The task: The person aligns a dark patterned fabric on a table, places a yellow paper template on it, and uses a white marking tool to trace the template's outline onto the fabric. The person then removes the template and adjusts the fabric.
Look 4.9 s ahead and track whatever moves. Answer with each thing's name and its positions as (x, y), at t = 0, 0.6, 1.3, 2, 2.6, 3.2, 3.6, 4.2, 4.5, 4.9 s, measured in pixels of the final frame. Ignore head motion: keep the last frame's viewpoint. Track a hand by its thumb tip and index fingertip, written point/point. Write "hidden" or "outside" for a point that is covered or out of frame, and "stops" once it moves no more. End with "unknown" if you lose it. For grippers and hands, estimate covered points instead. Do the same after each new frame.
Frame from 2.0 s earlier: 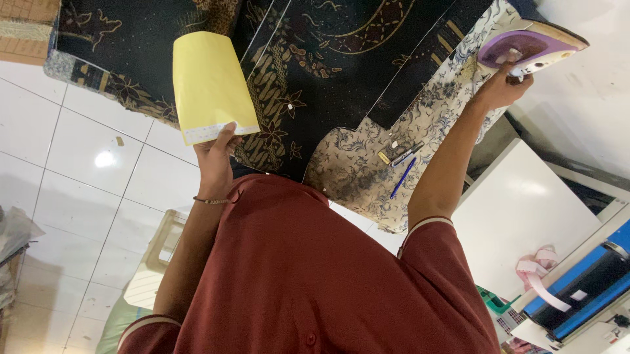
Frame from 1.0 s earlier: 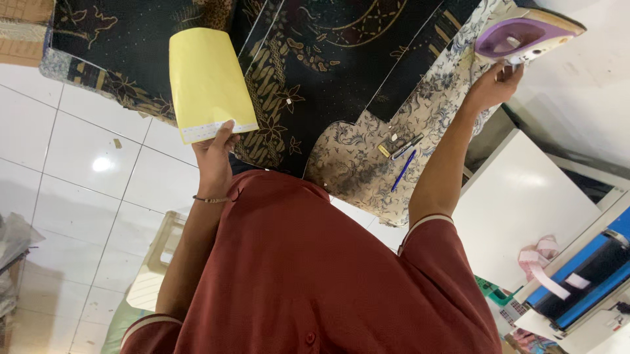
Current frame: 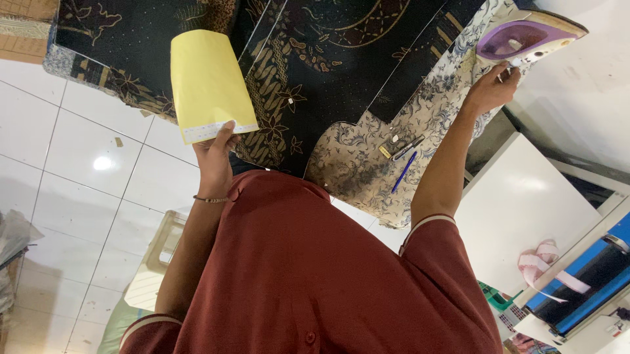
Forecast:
right hand: (507, 62)/(512, 67) (508, 61)/(511, 66) (508, 60)/(515, 68) (511, 63)/(513, 68) (513, 62)/(526, 65) (509, 63)/(521, 66) (508, 61)/(514, 72) stops

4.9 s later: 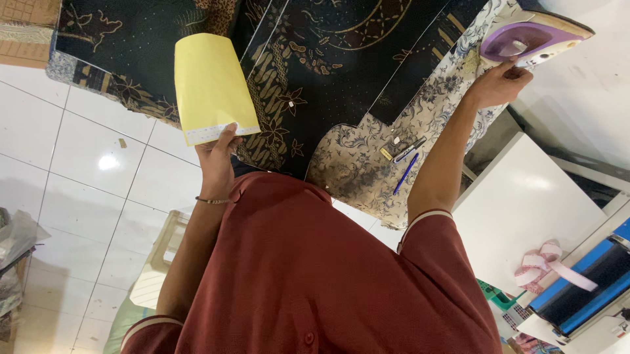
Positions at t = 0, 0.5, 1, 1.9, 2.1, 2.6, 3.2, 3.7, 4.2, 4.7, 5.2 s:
yellow sticker sheet: (214, 88) (213, 88) (208, 89) (174, 112) (180, 107) (142, 117) (136, 123) (143, 112) (190, 96) (203, 98) (195, 95)
black and gold batik fabric piece: (321, 72) (321, 72) (321, 72) (321, 72) (321, 72) (313, 74) (305, 72) (330, 51) (278, 41) stops
left hand: (231, 125)/(228, 120) (232, 125)/(229, 122) (227, 127)/(222, 121) (194, 139)/(194, 136) (195, 141)/(195, 137) (163, 141)/(163, 138) (156, 142)/(158, 140) (164, 136)/(165, 133) (204, 132)/(207, 125) (204, 133)/(212, 129) (211, 130)/(215, 125)
right hand: (517, 56)/(512, 71) (509, 58)/(510, 75) (383, 117)/(387, 113) (260, 130)/(263, 125) (241, 135)/(242, 129) (245, 140)/(244, 131) (247, 141)/(243, 136) (337, 32)/(336, 31) (210, 137)/(208, 127) (219, 139)/(216, 128) (211, 129)/(212, 129)

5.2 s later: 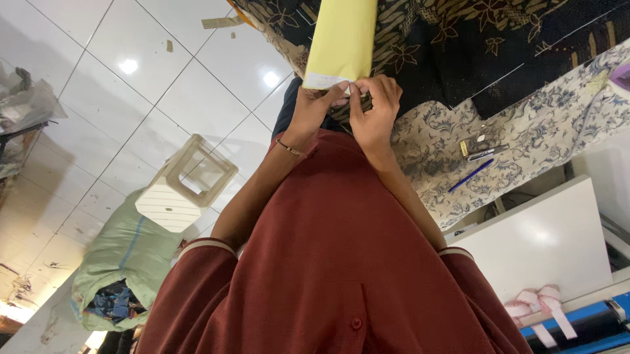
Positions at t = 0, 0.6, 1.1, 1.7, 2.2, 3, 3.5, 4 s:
yellow sticker sheet: (343, 41) (296, 36) (296, 39) (289, 44) (297, 41) (332, 39) (342, 38) (292, 38)
black and gold batik fabric piece: (413, 54) (413, 54) (413, 54) (392, 57) (465, 27) (483, 13) stops
small white sticker: (348, 89) (399, 59) (395, 58) (395, 58) hidden hidden hidden hidden
small white sticker: hidden hidden hidden hidden hidden hidden (351, 84) (404, 56)
left hand: (342, 85)/(346, 80) (296, 70)/(302, 74) (295, 71)/(302, 75) (290, 71)/(297, 77) (298, 72)/(303, 79) (342, 83)/(347, 83) (342, 81)/(347, 79) (301, 73)/(305, 75)
right hand: (351, 85)/(355, 85) (400, 58)/(402, 63) (376, 72)/(387, 66) (344, 100)/(344, 95) (524, 8)/(522, 13) (349, 85)/(355, 76) (355, 80)/(359, 79) (400, 55)/(402, 56)

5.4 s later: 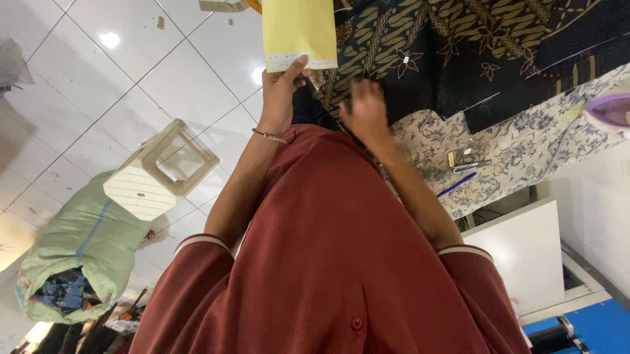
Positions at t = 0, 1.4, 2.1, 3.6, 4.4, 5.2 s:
yellow sticker sheet: (299, 31) (362, 27) (359, 26) (306, 22) (318, 24) (321, 27)
small white sticker: hidden hidden (377, 77) (402, 52) (398, 54) (403, 50)
left hand: (303, 59)/(306, 60) (351, 80)/(359, 77) (339, 71)/(344, 69) (312, 59)/(318, 61) (318, 63)/(322, 63) (319, 63)/(322, 62)
right hand: (349, 101)/(355, 91) (364, 83)/(372, 74) (377, 76)/(379, 75) (402, 51)/(403, 55) (399, 55)/(399, 53) (396, 56)/(405, 48)

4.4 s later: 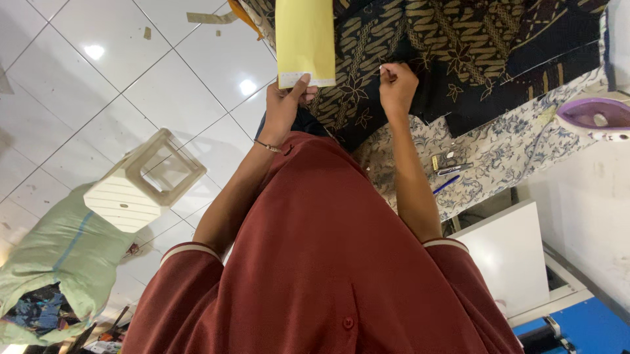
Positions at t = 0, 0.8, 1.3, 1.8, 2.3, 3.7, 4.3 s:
yellow sticker sheet: (305, 39) (308, 42) (308, 44) (307, 46) (306, 47) (301, 49) (292, 53)
black and gold batik fabric piece: (362, 69) (362, 69) (362, 69) (362, 69) (362, 69) (362, 69) (378, 72)
left hand: (306, 76)/(309, 76) (307, 76)/(310, 75) (307, 76)/(310, 77) (307, 77)/(311, 79) (307, 78)/(309, 79) (300, 77)/(304, 79) (282, 79)/(290, 87)
right hand: (383, 69)/(383, 67) (380, 70)/(388, 63) (385, 76)/(386, 65) (381, 76)/(395, 62) (389, 64)/(392, 61) (355, 85)/(366, 79) (333, 112)/(332, 103)

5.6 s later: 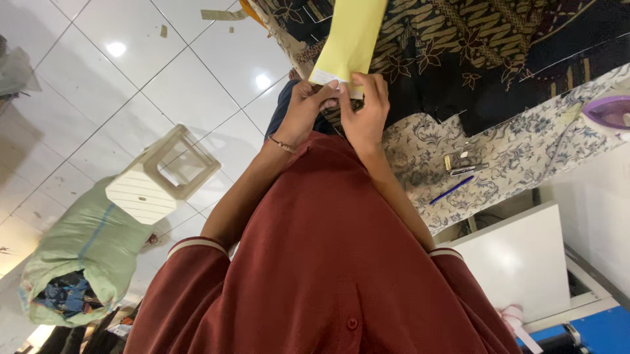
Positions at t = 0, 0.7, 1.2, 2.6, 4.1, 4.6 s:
yellow sticker sheet: (351, 45) (321, 36) (311, 37) (297, 28) (334, 41) (318, 34)
black and gold batik fabric piece: (402, 64) (402, 64) (402, 64) (403, 41) (469, 34) (469, 34)
small white sticker: (342, 87) (386, 67) (385, 68) hidden hidden hidden
small white sticker: hidden hidden hidden hidden (342, 84) (385, 73)
left hand: (333, 82)/(340, 79) (308, 67)/(311, 65) (306, 66)/(308, 62) (288, 58)/(292, 56) (332, 81)/(338, 79) (314, 66)/(318, 66)
right hand: (344, 84)/(352, 76) (385, 69)/(385, 71) (388, 61)/(420, 45) (439, 64)/(441, 66) (348, 82)/(351, 81) (387, 73)/(388, 74)

